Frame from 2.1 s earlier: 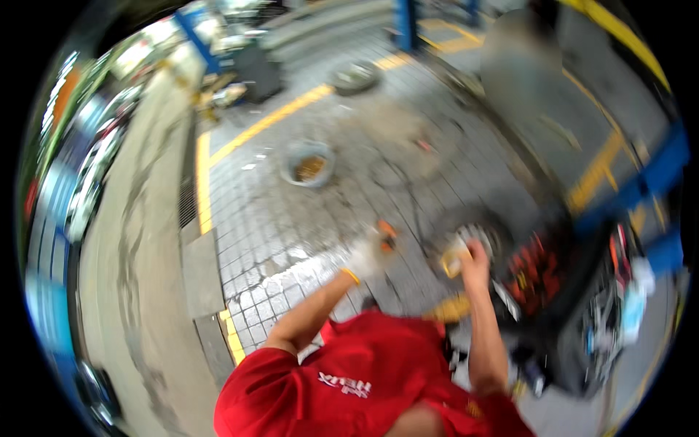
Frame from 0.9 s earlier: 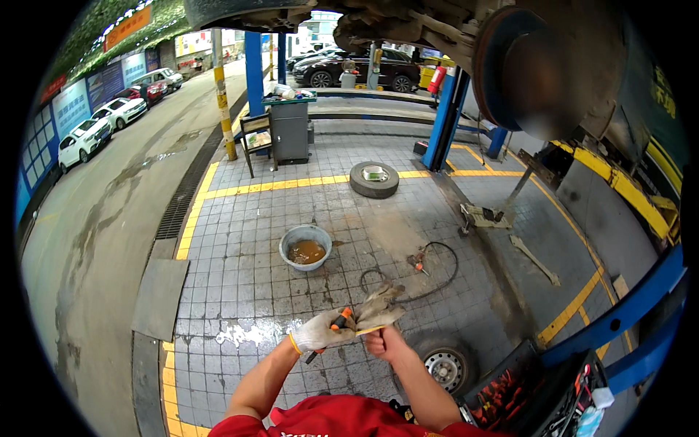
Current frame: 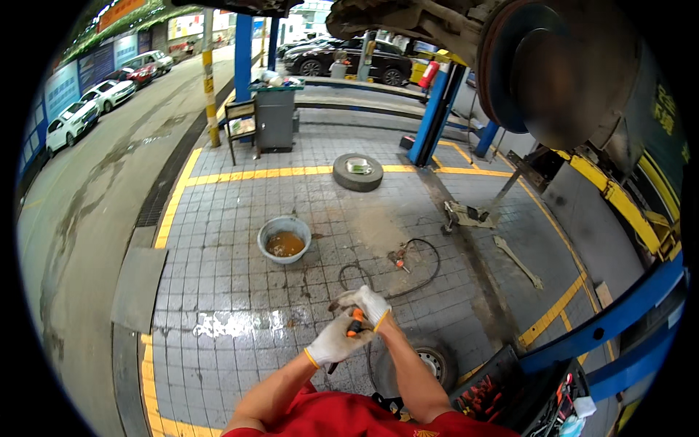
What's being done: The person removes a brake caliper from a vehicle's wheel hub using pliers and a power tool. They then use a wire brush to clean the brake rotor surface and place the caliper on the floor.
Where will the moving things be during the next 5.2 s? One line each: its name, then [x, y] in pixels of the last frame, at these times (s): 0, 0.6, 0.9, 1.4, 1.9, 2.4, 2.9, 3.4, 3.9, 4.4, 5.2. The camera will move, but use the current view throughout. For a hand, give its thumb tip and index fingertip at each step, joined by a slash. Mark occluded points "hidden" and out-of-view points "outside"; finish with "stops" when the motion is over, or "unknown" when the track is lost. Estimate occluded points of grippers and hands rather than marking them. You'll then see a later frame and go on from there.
orange and black pliers: [354, 327] [344, 206] [455, 43] outside outside outside outside outside outside outside outside
left hand: [371, 337]/[367, 329] [355, 223]/[364, 207] outside outside/[484, 7] outside/[503, 13] outside/[502, 8] outside/[502, 8] outside/[499, 13] outside/[493, 2] [493, 14]/[495, 20] [490, 20]/[492, 25]
right hand: [344, 306]/[338, 302] [403, 194]/[398, 176] [412, 55]/[457, 40] unknown

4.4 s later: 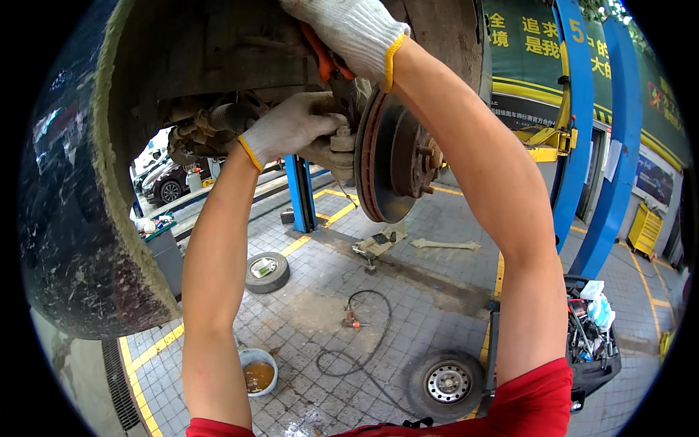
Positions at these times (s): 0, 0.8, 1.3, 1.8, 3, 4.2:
orange and black pliers: [331, 66] [330, 67] [338, 66] [355, 64] [307, 103] [314, 109]
left hand: [342, 117]/[343, 115] [343, 129]/[342, 125] [341, 130]/[338, 123] [343, 93]/[345, 98] [295, 112]/[272, 91] [306, 120]/[298, 101]
right hand: outside/[286, 7] outside outside/[315, 3] outside/[341, 11] [280, 90]/[276, 75] [271, 84]/[283, 84]

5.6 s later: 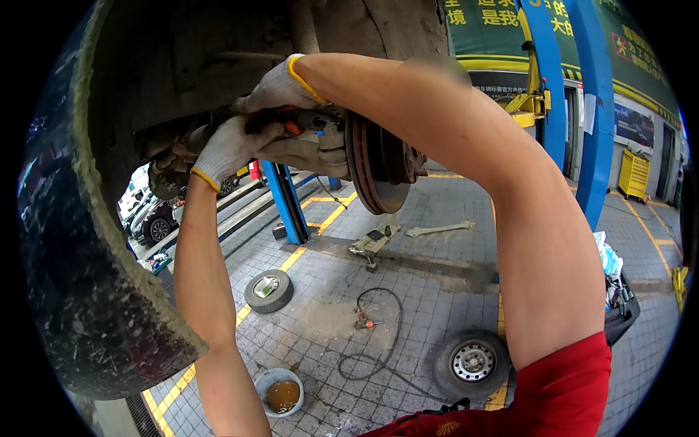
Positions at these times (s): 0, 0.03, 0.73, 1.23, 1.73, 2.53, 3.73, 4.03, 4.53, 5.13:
orange and black pliers: [289, 120] [290, 121] [288, 113] [289, 114] [289, 102] [325, 66] [326, 62] [324, 68] [315, 63] [326, 51]
left hand: [282, 128]/[273, 126] [282, 129]/[273, 127] [273, 121]/[240, 93] [274, 122]/[251, 91] [236, 156]/[216, 140] [294, 248]/[281, 229] [299, 107]/[294, 103] stops
right hand: [240, 109]/[258, 113] [240, 109]/[258, 114] [240, 91]/[258, 93] [237, 93]/[267, 98] [253, 84]/[263, 83] [279, 40]/[286, 45] [292, 15]/[299, 12] [297, 11]/[300, 9] [287, 8]/[294, 2] outside

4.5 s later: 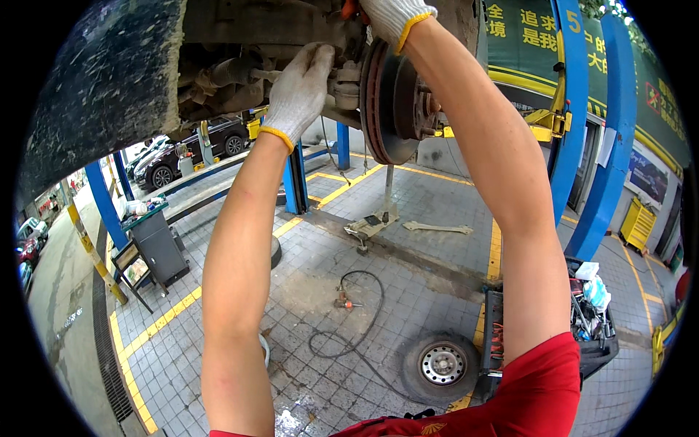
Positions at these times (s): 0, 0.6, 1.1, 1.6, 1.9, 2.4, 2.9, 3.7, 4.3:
orange and black pliers: [353, 11] [365, 2] [369, 1] [349, 8] [350, 13] hidden hidden hidden [338, 20]

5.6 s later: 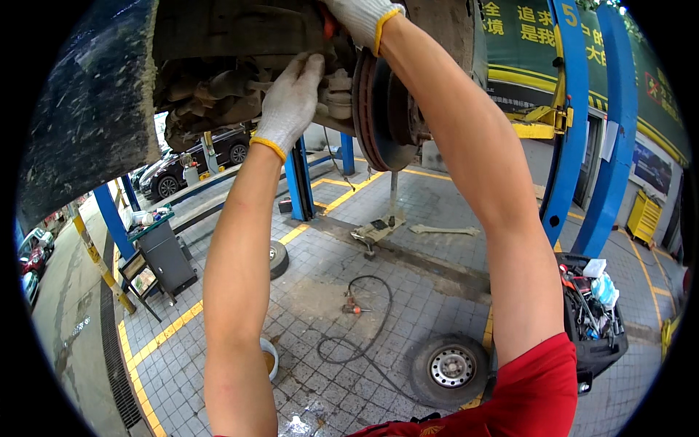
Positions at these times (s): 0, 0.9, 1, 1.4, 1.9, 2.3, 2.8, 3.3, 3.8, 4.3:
orange and black pliers: [331, 26] [346, 24] [358, 20] [367, 12] hidden hidden hidden hidden hidden outside
left hand: [317, 56]/[312, 56] [332, 54]/[325, 54] [345, 58]/[336, 62] [350, 47]/[335, 54] [341, 60]/[332, 73] [347, 68]/[335, 77] [347, 64]/[333, 79] [344, 67]/[331, 81] [336, 70]/[324, 71] [341, 64]/[325, 72]
right hand: outside outside outside outside outside outside outside outside outside [307, 2]/outside

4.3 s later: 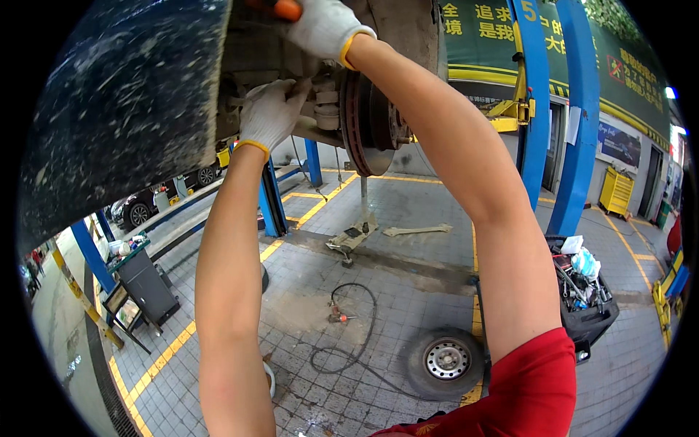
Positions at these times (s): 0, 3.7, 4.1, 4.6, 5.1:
orange and black pliers: [278, 9] outside [326, 42] [330, 45] [324, 58]
left hand: [309, 81]/[291, 89] [310, 83]/[286, 105] [307, 116]/[302, 112] [330, 109]/[310, 114] [329, 112]/[307, 115]
right hand: [278, 23]/[284, 6] outside [327, 6]/[302, 3] [318, 22]/[296, 8] [327, 40]/[304, 11]

